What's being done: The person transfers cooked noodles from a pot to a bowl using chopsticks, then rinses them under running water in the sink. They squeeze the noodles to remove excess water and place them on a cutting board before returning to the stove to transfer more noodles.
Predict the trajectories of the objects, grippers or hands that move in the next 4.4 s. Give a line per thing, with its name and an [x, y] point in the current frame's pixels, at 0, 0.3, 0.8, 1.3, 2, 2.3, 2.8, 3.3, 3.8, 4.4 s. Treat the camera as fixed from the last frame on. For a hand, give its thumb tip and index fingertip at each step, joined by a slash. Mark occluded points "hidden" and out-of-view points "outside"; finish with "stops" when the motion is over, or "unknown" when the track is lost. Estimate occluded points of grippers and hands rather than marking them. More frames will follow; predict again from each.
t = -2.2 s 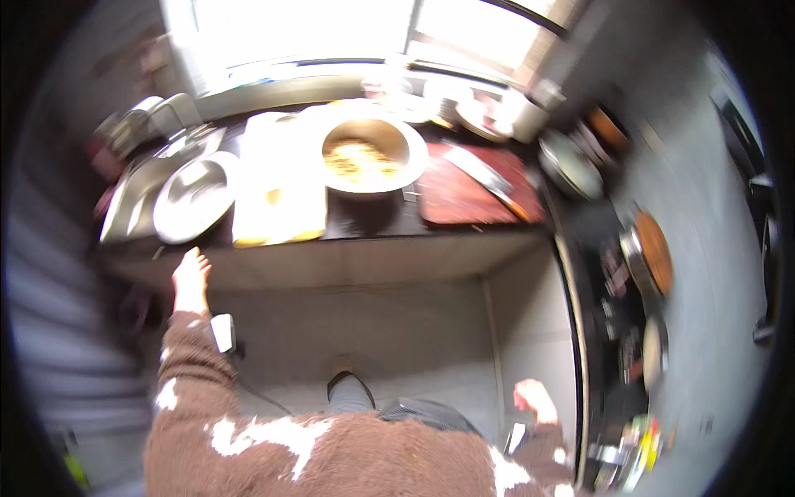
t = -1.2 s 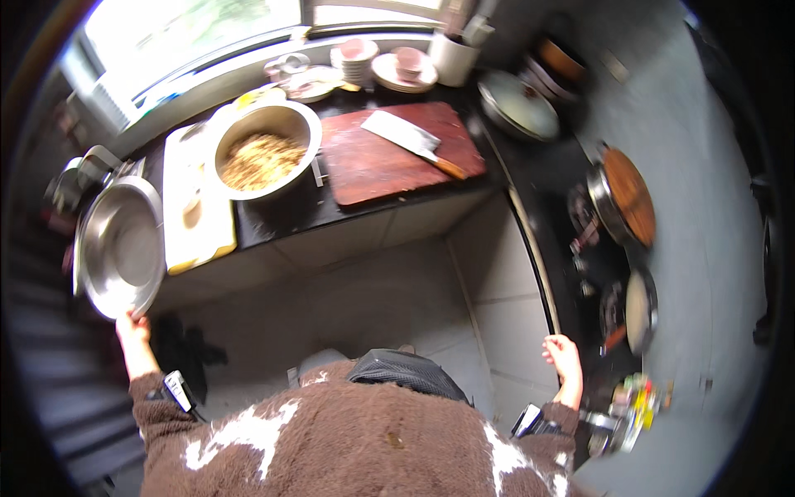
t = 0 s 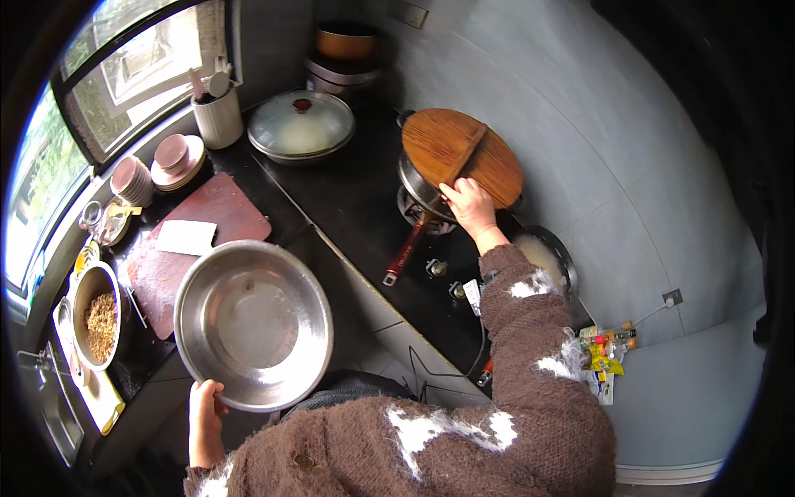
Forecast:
wide stainless steel bowl: [253, 326] [325, 275] [459, 287] [467, 281] [452, 285] [444, 286] [443, 286] [436, 293] [436, 290] [445, 293]
red-brown chopsticks: hidden [553, 221] [558, 305] [539, 294] [553, 289] [542, 283] [546, 263] [584, 261] [638, 245] [645, 230]
cooked white noodles: [542, 257] [542, 257] [542, 257] [542, 257] [524, 274] [517, 269] [524, 265] [544, 259] [587, 252] [581, 244]
left hand: [217, 384]/[216, 384] [255, 314]/[253, 314] [397, 303]/[398, 311] [419, 309]/[418, 314] [400, 316]/[398, 319] [394, 318]/[392, 320] [394, 317]/[392, 320] [386, 319]/[386, 327] [389, 315]/[390, 319] [402, 310]/[404, 315]
right hand: [450, 199]/[444, 188] [574, 217]/[573, 218] [563, 293]/[556, 302] [542, 286]/[538, 292] [563, 282]/[550, 282] [548, 287]/[546, 283] [557, 278]/[554, 275] [592, 271]/[590, 268] [642, 261]/[643, 256] [654, 246]/[652, 240]

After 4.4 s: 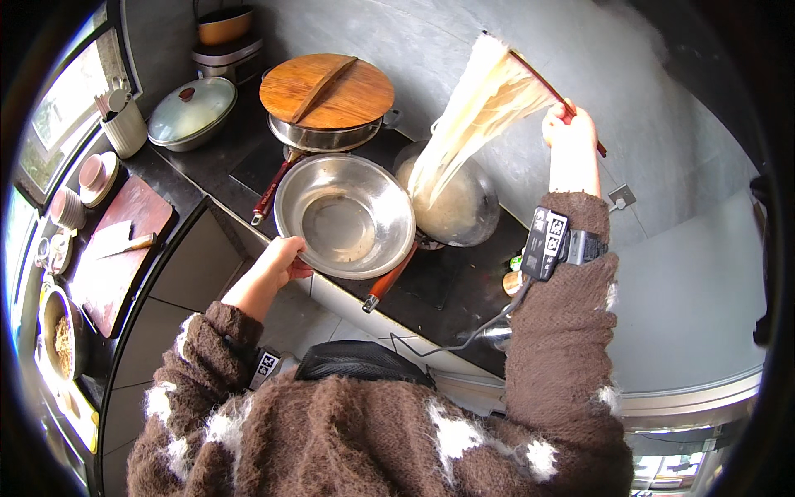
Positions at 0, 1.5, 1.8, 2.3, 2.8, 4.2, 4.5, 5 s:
wide stainless steel bowl: [344, 216] [353, 206] [353, 203] [358, 204] [346, 207] [298, 219] [222, 275] [142, 390]
red-brown chopsticks: [550, 92] [453, 201] [459, 157] [506, 91] [488, 197] [447, 249] [486, 222] hidden
cooked white noodles: [470, 118] [349, 211] [361, 201] [377, 200] [346, 208] [299, 218] [229, 269] [148, 380]
left hand: [304, 244]/[309, 249] [297, 239]/[302, 244] [298, 235]/[303, 240] [306, 229]/[311, 235] [294, 232]/[300, 236] [244, 289]/[253, 292] [199, 359]/[205, 357] [172, 435]/[182, 433]
right hand: [568, 106]/[563, 100] [456, 185]/[440, 187] [491, 165]/[473, 164] [555, 96]/[532, 100] [488, 184]/[484, 187] [441, 240]/[446, 238] [486, 208]/[488, 213] [357, 115]/[348, 104]

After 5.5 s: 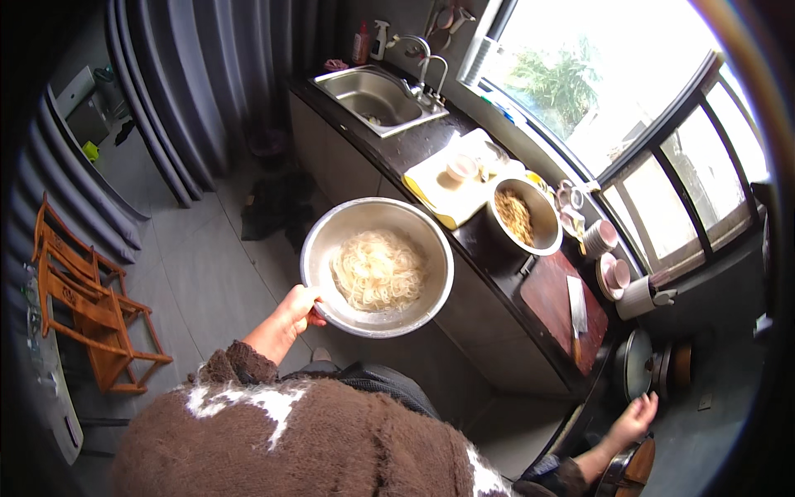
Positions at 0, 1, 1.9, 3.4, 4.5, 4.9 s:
wide stainless steel bowl: [376, 267] [348, 101] [396, 97] [431, 113] stops
cooked white noodles: [378, 270] [348, 106] [393, 101] [428, 117] stops
yellow and grey scrub sponge: hidden [383, 115] [383, 115] [383, 115] [388, 135] [375, 136]
left hand: [322, 292]/[327, 299] [317, 130]/[319, 134] [372, 113]/[374, 119] [350, 115]/[350, 120] [336, 90]/[338, 83] [336, 91]/[338, 82]
right hand: [638, 403]/[650, 394] [428, 111]/[432, 111] [437, 73]/[430, 79] [434, 104]/[435, 109] [388, 134]/[392, 136] [369, 137]/[378, 133]

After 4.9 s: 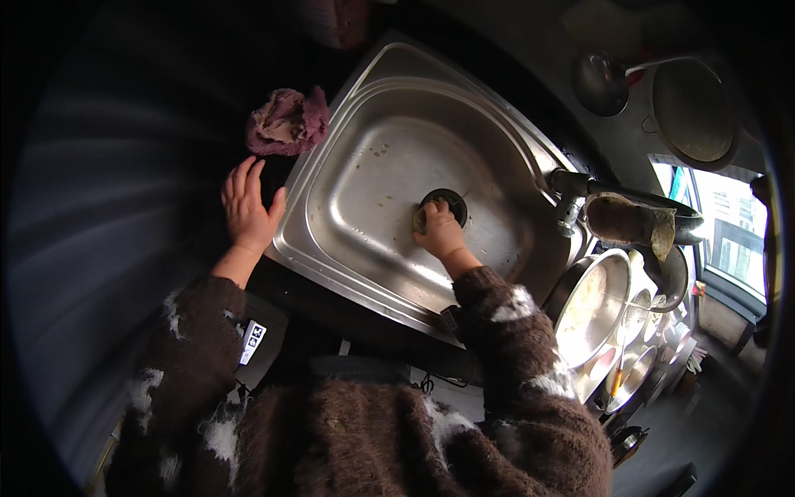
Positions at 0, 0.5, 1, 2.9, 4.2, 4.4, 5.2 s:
yellow and grey scrub sponge: [425, 217] [436, 151] [387, 191] [445, 258] [470, 193] [467, 152] [398, 214]
right hand: [419, 233]/[427, 208] [445, 172]/[445, 147] [394, 208]/[379, 201] [449, 250]/[444, 253] [470, 180]/[479, 170] [461, 150]/[471, 145] [401, 225]/[396, 228]

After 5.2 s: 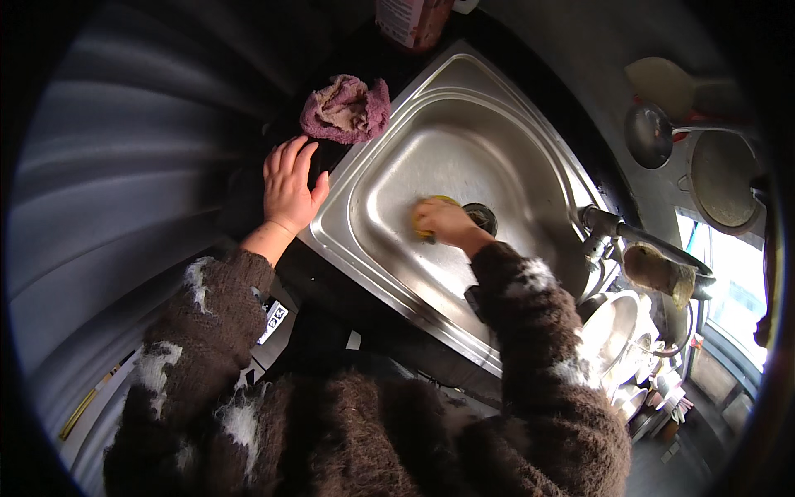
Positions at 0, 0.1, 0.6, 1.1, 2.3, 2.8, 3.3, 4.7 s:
yellow and grey scrub sponge: [429, 217] [466, 227] [477, 190] [394, 85] stops
round metal drain strainer: [479, 220] [479, 220] [479, 220] [479, 220] [490, 226] [202, 204] [230, 205] [472, 224]
left hand: [323, 174]/[314, 142] [326, 174]/[315, 142] [333, 174]/[321, 145] [333, 174]/[322, 144] [333, 170]/[320, 138] [186, 305]/[175, 291] [218, 368]/[209, 359] [211, 307]/[212, 298]
right hand: [429, 228]/[424, 231] [467, 233]/[460, 233] [485, 197]/[474, 181] [471, 162]/[474, 129] [490, 245]/[491, 246] [218, 248]/[211, 239] [235, 190]/[234, 192] [466, 232]/[469, 231]

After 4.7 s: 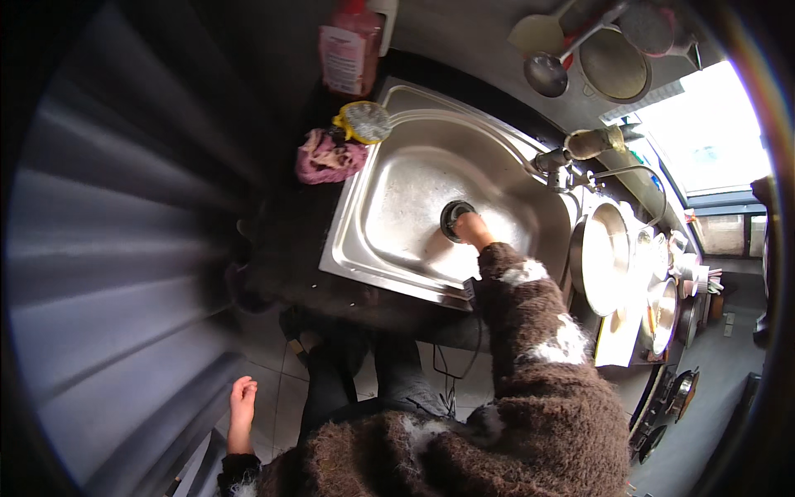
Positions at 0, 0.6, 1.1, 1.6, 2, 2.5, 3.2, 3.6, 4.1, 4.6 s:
left hand: [251, 386]/[249, 377] [458, 169]/[465, 173] [500, 143]/[512, 152] [502, 138]/[525, 149] [503, 153]/[500, 151] [495, 144]/[493, 152] [499, 182]/[494, 181] [502, 178]/[496, 181] [485, 149]/[484, 151] [500, 137]/[501, 137]
right hand: [456, 229]/[457, 228] [528, 204]/[541, 186] [524, 212]/[532, 186] [507, 137]/[492, 136] [508, 156]/[488, 155] [506, 137]/[487, 145] [468, 183]/[477, 158] [487, 196]/[485, 175] [529, 208]/[524, 206] [547, 183]/[537, 181]

